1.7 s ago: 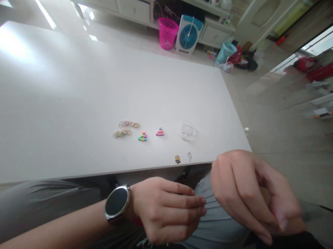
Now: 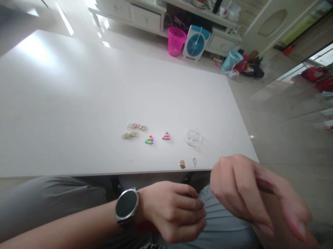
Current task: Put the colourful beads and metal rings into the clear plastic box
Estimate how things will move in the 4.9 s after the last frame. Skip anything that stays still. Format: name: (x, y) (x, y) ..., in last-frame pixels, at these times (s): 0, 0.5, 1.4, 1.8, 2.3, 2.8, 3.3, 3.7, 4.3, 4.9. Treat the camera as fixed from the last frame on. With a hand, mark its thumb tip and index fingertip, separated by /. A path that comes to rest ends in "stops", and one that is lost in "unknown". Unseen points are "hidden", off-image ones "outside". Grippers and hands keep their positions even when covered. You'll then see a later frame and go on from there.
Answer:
clear plastic compartment box: (194, 138) (194, 138) (192, 135) (191, 134) (174, 146) (162, 156) stops
left hand: (199, 231)/(198, 226) (192, 218)/(192, 217) (186, 211)/(183, 212) (186, 209)/(184, 211) (183, 210)/(179, 213) (183, 216)/(172, 223) (187, 209)/(180, 214) (144, 130)/(145, 135) (149, 143)/(154, 141) (150, 139)/(152, 140)
right hand: (303, 236)/(276, 237) (298, 210)/(259, 205) (192, 141)/(190, 127) (193, 141)/(190, 126) (181, 151)/(170, 133) (168, 163)/(154, 146) (160, 160)/(155, 144) (175, 135)/(171, 134) (171, 137)/(170, 136) (174, 138)/(172, 137)

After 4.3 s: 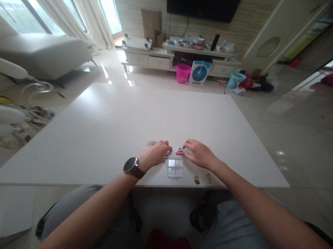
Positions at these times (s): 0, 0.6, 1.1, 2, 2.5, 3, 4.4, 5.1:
left hand: (164, 158)/(169, 156) (165, 155)/(167, 156) (167, 153)/(172, 150) (167, 151)/(166, 152) (165, 153)/(166, 156) (169, 154)/(169, 158) (166, 154)/(165, 158) (169, 159)/(170, 160)
right hand: (184, 152)/(183, 151) (187, 152)/(185, 152) (186, 152)/(185, 152) (184, 153)/(185, 154) (184, 153)/(185, 155) (183, 153)/(185, 156) (177, 155)/(177, 156) (180, 153)/(182, 156)

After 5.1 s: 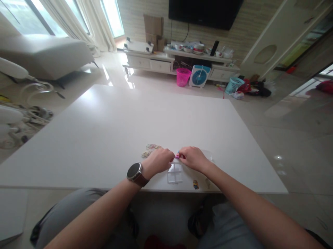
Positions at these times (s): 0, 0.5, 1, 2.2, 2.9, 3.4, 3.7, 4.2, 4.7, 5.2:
pink and purple beads: (178, 156) (176, 159) (170, 166) stops
left hand: (168, 162)/(169, 164) (166, 155)/(164, 158) (164, 159)/(164, 162) (163, 156)/(162, 160) (161, 160)/(161, 160) (161, 158)/(161, 159) (161, 157)/(161, 159) (162, 156)/(161, 160) (162, 157)/(162, 160) (163, 158)/(163, 161)
right hand: (180, 156)/(181, 159) (178, 160)/(177, 161) (172, 165)/(174, 167) (171, 163)/(171, 163) (179, 156)/(179, 157) (179, 156)/(178, 157) (173, 164)/(175, 165) (171, 168)/(173, 170) (173, 164)/(174, 165) (179, 154)/(182, 155)

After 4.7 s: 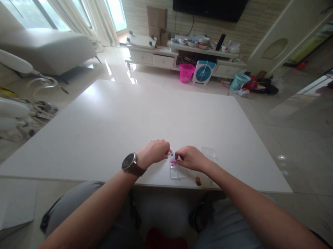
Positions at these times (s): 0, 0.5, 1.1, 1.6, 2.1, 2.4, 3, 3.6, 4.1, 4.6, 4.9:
left hand: (165, 154)/(164, 156) (165, 154)/(166, 158) (173, 161)/(171, 162) (172, 160)/(172, 162) (168, 150)/(166, 154) (166, 151)/(165, 155) (170, 155)/(169, 158) (174, 161)/(172, 160) (172, 161)/(171, 160) (168, 152)/(166, 153) (169, 152)/(168, 152)
right hand: (176, 161)/(177, 161) (182, 151)/(185, 152) (182, 151)/(184, 152) (182, 151)/(184, 153) (177, 160)/(176, 161) (175, 165)/(174, 166) (183, 151)/(184, 153) (182, 151)/(181, 152) (182, 151)/(181, 153) (173, 166)/(175, 167) (174, 165)/(178, 167)

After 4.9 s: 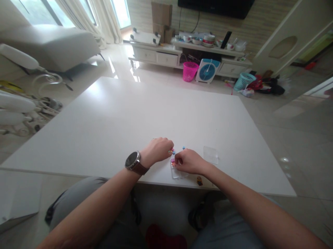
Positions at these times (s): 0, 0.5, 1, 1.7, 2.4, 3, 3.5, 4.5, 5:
left hand: (171, 151)/(169, 151) (170, 154)/(170, 156) stops
right hand: (176, 164)/(179, 166) (176, 162)/(178, 164) (178, 161)/(181, 162) (175, 162)/(178, 165) (185, 149)/(184, 151) (188, 152)/(186, 154) (185, 152)/(183, 154) (177, 162)/(179, 165) (178, 161)/(177, 164)

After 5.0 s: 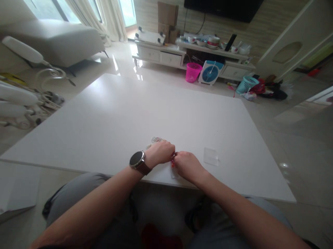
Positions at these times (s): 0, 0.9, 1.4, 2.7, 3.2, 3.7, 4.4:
clear plastic compartment box: (175, 171) (175, 166) (175, 163) (181, 159) (181, 159) (185, 148) (180, 151)
pink and purple beads: (173, 165) hidden hidden (178, 162) (179, 162) (181, 150) (175, 153)
green, yellow and multicoloured beads: hidden hidden (172, 150) (172, 152) (173, 156) (173, 165) (180, 169)
left hand: (171, 155)/(168, 157) (173, 160)/(170, 160) (171, 168)/(166, 174) (167, 152)/(171, 151) (171, 154)/(172, 157) (171, 162)/(173, 165) (169, 154)/(172, 153)
right hand: (178, 162)/(176, 165) (178, 163)/(177, 166) (175, 164)/(175, 166) (184, 164)/(178, 154) (183, 164)/(178, 154) (184, 154)/(182, 144) (183, 158)/(176, 146)

